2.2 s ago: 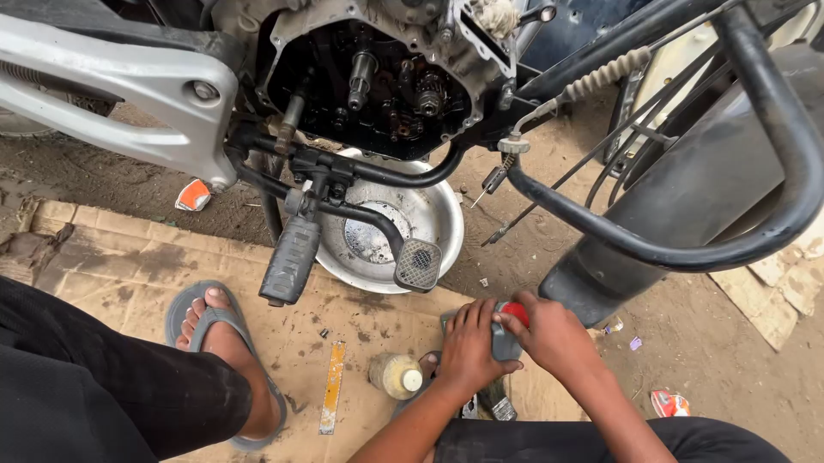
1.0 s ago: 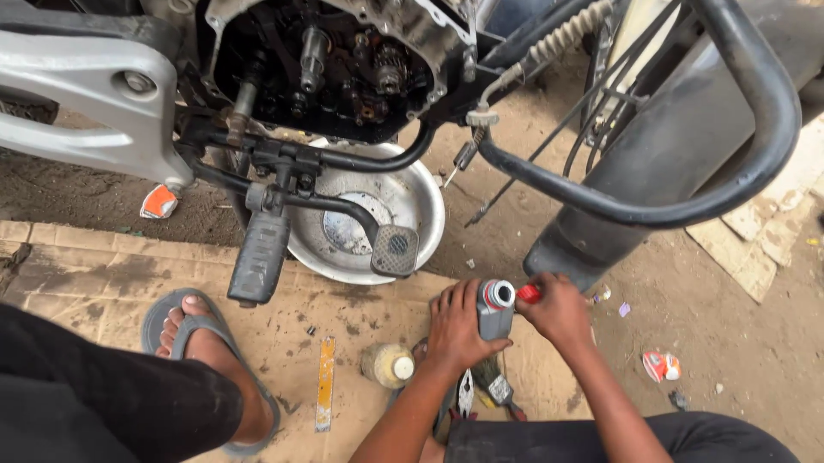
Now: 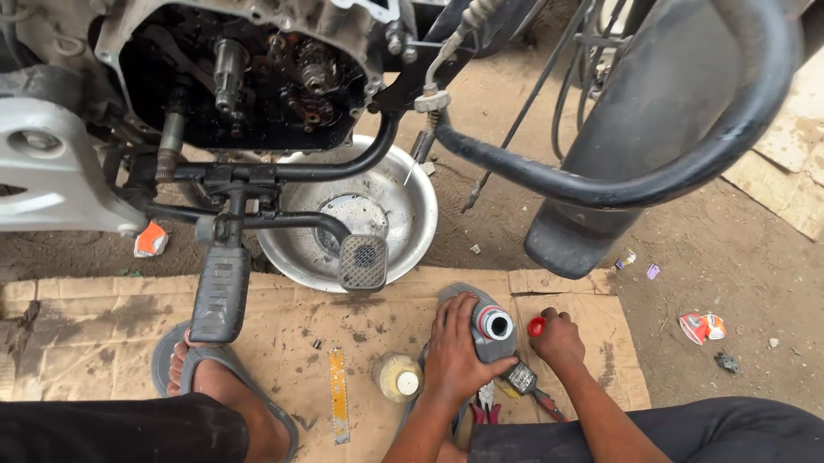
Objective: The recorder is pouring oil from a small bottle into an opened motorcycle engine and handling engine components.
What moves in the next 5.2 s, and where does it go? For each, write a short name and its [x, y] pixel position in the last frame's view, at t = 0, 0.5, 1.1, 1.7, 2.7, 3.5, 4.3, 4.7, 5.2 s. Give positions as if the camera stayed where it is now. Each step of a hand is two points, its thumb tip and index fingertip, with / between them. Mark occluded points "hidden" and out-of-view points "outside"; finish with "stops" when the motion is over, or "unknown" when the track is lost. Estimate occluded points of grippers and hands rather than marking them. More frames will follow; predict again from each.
grey oil bottle with green label: [493, 340] [487, 307] [458, 319] [458, 319] [458, 319] [458, 319] [458, 319] [460, 327] [458, 297]
red bottle cap: [536, 327] [528, 330] [517, 336] stops
small yellowish plastic bottle: [398, 377] [398, 377] [368, 366] [379, 355] [397, 354] [399, 337] [412, 332] [412, 332] [404, 299]
small off-white bottle cap: [407, 383] [407, 383] [378, 367] hidden [404, 353] [440, 377] [513, 392] [495, 413] [495, 413]
left hand: [512, 363]/[472, 296] [507, 339]/[456, 267] [333, 380]/[339, 336] [381, 392]/[375, 333] [384, 397]/[377, 343] [386, 384]/[375, 327] [393, 379]/[389, 326] [398, 379]/[390, 326] [415, 343]/[375, 285]
right hand: [534, 340]/[544, 315] [519, 338]/[526, 335] [383, 382]/[384, 356] [385, 345]/[411, 355] [424, 353]/[401, 324] [439, 386]/[444, 362] [515, 382]/[523, 371] [457, 348]/[497, 309] [473, 285]/[515, 245]

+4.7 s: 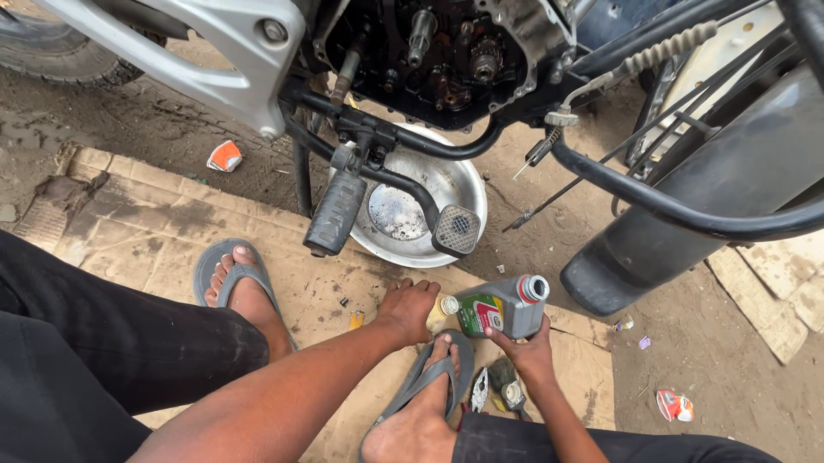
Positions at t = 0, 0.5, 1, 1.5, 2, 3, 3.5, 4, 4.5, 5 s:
grey oil bottle with green label: [502, 310] [534, 273] [588, 265] [544, 228] [529, 238] stops
small yellowish plastic bottle: [438, 311] [448, 278] [464, 229] [450, 199] stops
left hand: [427, 342]/[431, 295] [464, 310]/[440, 251] [466, 255]/[457, 223] [460, 228]/[458, 181] [445, 219]/[455, 184] [456, 224]/[458, 189] stops
right hand: [483, 333]/[523, 312] [532, 274]/[575, 253] [576, 281]/[563, 192] [549, 257]/[529, 177] [545, 264]/[524, 189] stops

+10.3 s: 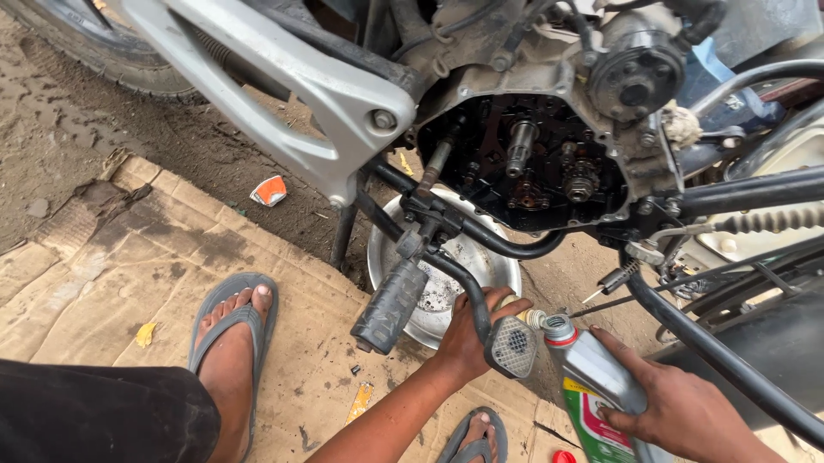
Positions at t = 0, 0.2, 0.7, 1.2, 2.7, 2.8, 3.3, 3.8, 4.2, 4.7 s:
grey oil bottle with green label: [603, 399] [606, 407] [639, 412] [643, 413] [631, 421] stops
small yellowish plastic bottle: [515, 313] [529, 329] [549, 388] [551, 390] [520, 323] [520, 322] [520, 324] [525, 330] stops
left hand: [519, 346]/[527, 304] [526, 365]/[538, 321] [542, 419]/[568, 377] [549, 424]/[568, 378] [519, 365]/[533, 321] [518, 364]/[534, 323] [513, 361]/[534, 330] [514, 361]/[535, 330] [502, 352]/[522, 327] [506, 356]/[520, 329]
right hand: [607, 422]/[601, 330] [617, 432]/[626, 355] [652, 438]/[667, 382] [659, 445]/[673, 375] [625, 433]/[599, 342] stops

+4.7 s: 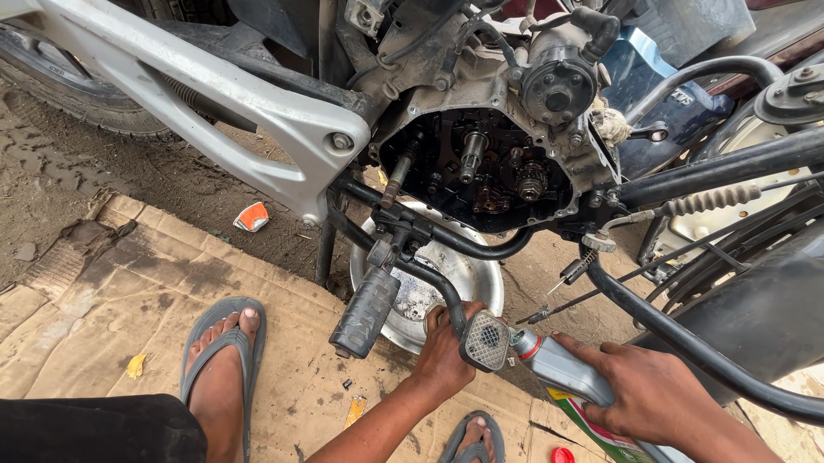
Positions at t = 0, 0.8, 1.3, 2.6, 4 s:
grey oil bottle with green label: [591, 400] [591, 401] [591, 401] [592, 402] [548, 426]
small yellowish plastic bottle: [496, 328] [496, 330] [496, 331] [497, 333] [546, 346]
left hand: [478, 353]/[489, 325] [477, 355]/[494, 327] [479, 351]/[491, 330] [479, 354]/[491, 336] [546, 374]/[559, 324]
right hand: [589, 412]/[557, 332] [590, 415]/[560, 336] [590, 416]/[560, 337] [588, 419]/[560, 340] [552, 455]/[586, 437]

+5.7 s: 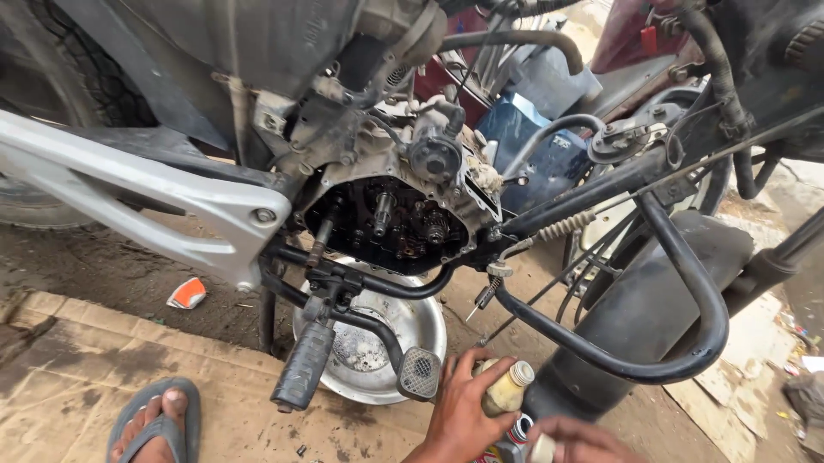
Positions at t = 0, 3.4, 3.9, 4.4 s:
small yellowish plastic bottle: [503, 388] [472, 340] [498, 350] [484, 365]
small off-white bottle cap: [542, 450] hidden outside [542, 400]
left hand: [515, 416]/[513, 358] [486, 378]/[493, 309] [516, 391]/[518, 315] [496, 407]/[513, 334]

